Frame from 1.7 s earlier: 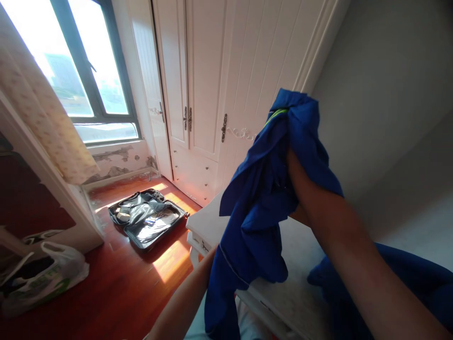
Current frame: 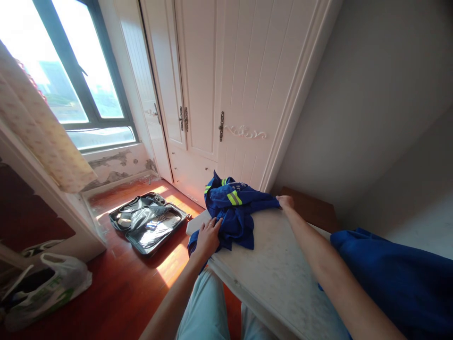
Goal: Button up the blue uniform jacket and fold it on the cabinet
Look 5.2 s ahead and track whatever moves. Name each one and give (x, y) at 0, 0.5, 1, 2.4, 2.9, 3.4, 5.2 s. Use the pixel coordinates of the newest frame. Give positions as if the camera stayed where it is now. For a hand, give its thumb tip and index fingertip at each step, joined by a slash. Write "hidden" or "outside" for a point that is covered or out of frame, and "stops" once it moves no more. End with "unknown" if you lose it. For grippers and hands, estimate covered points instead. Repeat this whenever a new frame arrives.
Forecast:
blue uniform jacket with reflective stripes: (230, 215) (228, 211) (228, 221) (236, 221) (231, 228) (232, 232) (226, 227)
left hand: (213, 236)/(221, 218) (214, 233)/(214, 216) (219, 252)/(196, 225) (216, 224)/(214, 216) (202, 190)/(215, 186) (234, 202)/(229, 195) (174, 220)/(167, 217)
right hand: (275, 190)/(277, 193) (231, 234)/(231, 235) (229, 211)/(233, 181) (228, 190)/(229, 188) (234, 194)/(231, 196) (232, 194)/(230, 194) (227, 228)/(229, 195)

